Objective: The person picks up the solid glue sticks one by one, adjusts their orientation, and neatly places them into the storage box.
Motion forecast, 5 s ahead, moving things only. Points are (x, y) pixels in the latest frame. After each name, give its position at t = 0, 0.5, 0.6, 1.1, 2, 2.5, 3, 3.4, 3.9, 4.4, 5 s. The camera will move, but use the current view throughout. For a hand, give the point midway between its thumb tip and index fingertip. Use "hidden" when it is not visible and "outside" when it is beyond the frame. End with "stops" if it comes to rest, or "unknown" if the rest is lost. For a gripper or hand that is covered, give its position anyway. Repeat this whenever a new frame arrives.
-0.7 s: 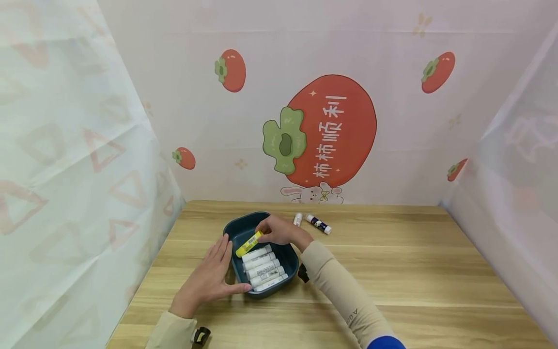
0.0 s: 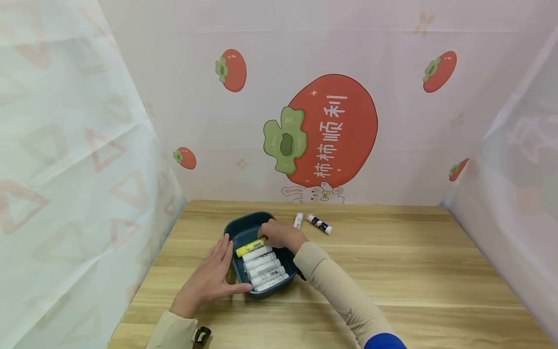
white glue stick: (297, 223) (297, 223) (297, 223) (297, 223) (297, 223) (302, 221) (301, 215) (300, 212) (290, 209) (266, 217) (251, 231)
right hand: (257, 244) (258, 242) (259, 234) (284, 218) (291, 230) (300, 230) (303, 216) (303, 214) (295, 210) (272, 213) (254, 226)

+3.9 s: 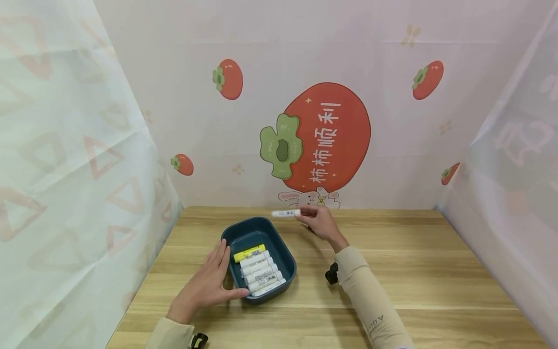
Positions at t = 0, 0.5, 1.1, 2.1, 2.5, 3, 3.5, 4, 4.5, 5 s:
white glue stick: (286, 213) (262, 221) (248, 235) (247, 243) stops
right hand: (291, 214) (269, 217) (251, 230) (252, 241) (254, 244) (264, 227) (299, 218) (319, 232) (318, 236) (312, 225)

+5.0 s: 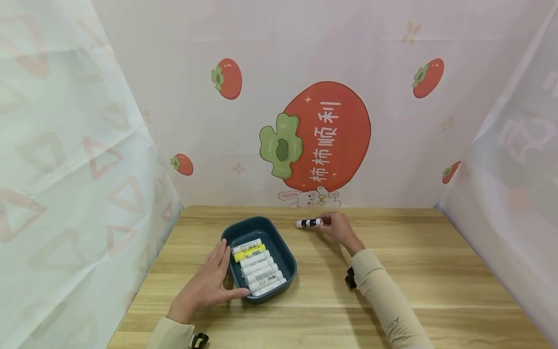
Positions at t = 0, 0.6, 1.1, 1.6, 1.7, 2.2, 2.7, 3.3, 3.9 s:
navy and white glue stick: (310, 223) (285, 215) (264, 216) (249, 226) (247, 226) (241, 234) (243, 237) stops
right hand: (312, 224) (288, 215) (267, 215) (251, 222) (249, 223) (242, 229) (246, 233) (250, 236) (253, 233)

